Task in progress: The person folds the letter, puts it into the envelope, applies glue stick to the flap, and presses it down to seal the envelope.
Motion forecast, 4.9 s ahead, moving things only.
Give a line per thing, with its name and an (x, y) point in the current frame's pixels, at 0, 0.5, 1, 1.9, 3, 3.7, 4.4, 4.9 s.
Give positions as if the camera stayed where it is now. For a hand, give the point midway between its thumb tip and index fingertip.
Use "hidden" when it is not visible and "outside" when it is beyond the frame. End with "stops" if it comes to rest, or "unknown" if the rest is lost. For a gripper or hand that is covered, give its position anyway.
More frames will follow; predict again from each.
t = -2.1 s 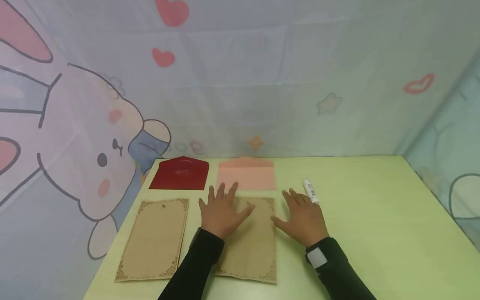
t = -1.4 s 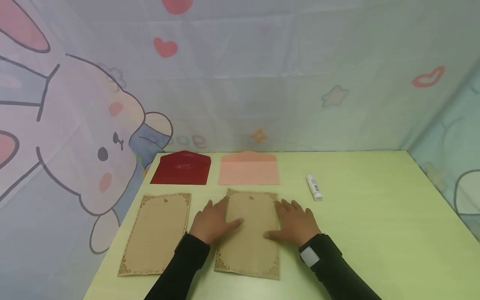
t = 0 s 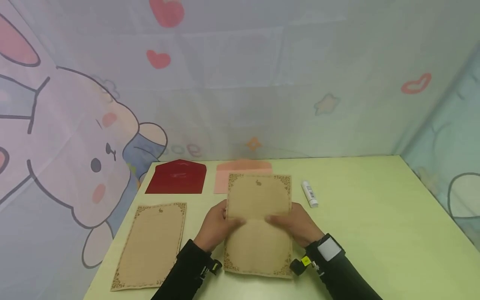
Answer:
brown decorated letter paper: (259, 223) (251, 219) (253, 217) (258, 236) (254, 231) (257, 229) (255, 221) (253, 220)
left hand: (249, 208) (242, 207) (243, 204) (241, 209) (241, 207) (243, 205) (243, 197) (238, 194)
right hand: (270, 208) (280, 211) (276, 207) (286, 207) (270, 207) (279, 204) (273, 201) (280, 196)

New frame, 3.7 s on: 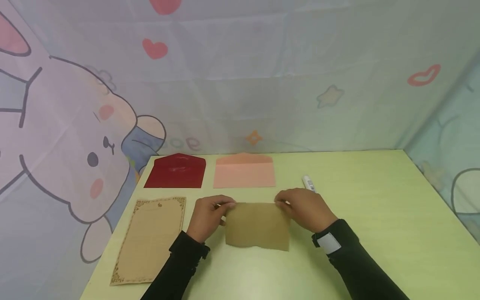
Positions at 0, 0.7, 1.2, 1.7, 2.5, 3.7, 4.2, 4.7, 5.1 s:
brown decorated letter paper: (257, 225) (255, 217) (253, 216) (246, 214) (258, 224) (259, 211) (268, 211) (260, 221) (254, 212)
left hand: (243, 201) (243, 192) (238, 189) (247, 192) (259, 201) (251, 196) (254, 210) (255, 204) (245, 199)
right hand: (279, 200) (273, 197) (281, 192) (265, 201) (261, 199) (270, 195) (271, 195) (267, 204) (277, 199)

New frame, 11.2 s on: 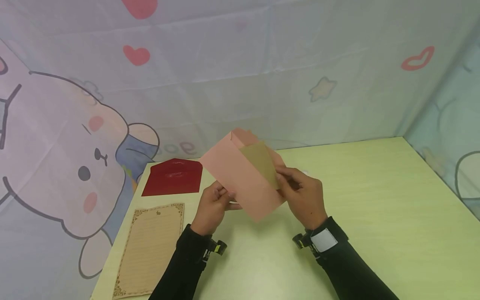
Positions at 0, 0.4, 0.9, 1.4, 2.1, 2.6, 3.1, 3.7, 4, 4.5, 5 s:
pink envelope: (245, 175) (245, 175) (245, 175) (246, 174) (248, 171) (250, 171) (237, 161) (247, 168) (249, 178) (252, 196) (256, 199)
left hand: (244, 184) (245, 185) (246, 185) (247, 187) (248, 187) (249, 188) (246, 183) (227, 187) (228, 195) (232, 214) (236, 217)
right hand: (280, 171) (278, 173) (275, 176) (273, 175) (273, 182) (274, 178) (284, 168) (290, 176) (294, 181) (290, 204) (292, 206)

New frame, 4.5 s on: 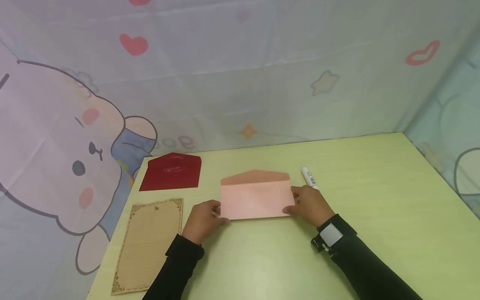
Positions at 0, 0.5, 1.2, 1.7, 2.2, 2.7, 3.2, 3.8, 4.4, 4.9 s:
white glue stick: (309, 178) (309, 178) (309, 182) (292, 178) (260, 192) (266, 204) (261, 205) (257, 212) (262, 207) (252, 210)
clear glue stick cap: hidden hidden hidden hidden hidden hidden hidden hidden (274, 200) (303, 192)
left hand: (232, 210) (235, 212) (239, 204) (254, 189) (272, 190) (276, 198) (273, 199) (271, 203) (270, 203) (263, 207)
right hand: (289, 200) (291, 202) (311, 179) (295, 178) (267, 198) (274, 191) (273, 198) (275, 199) (276, 202) (299, 189)

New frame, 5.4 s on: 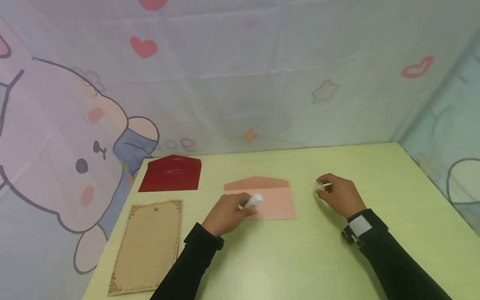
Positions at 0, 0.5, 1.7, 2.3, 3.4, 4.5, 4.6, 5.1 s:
white glue stick: (252, 203) (255, 203) (258, 198) (256, 200) (257, 198) (275, 182) (281, 177) (264, 181)
left hand: (262, 204) (265, 204) (268, 193) (264, 197) (264, 195) (262, 198) (256, 202) (254, 214)
right hand: (317, 184) (325, 188) (271, 203) (264, 208) (266, 207) (277, 181) (280, 177) (265, 180)

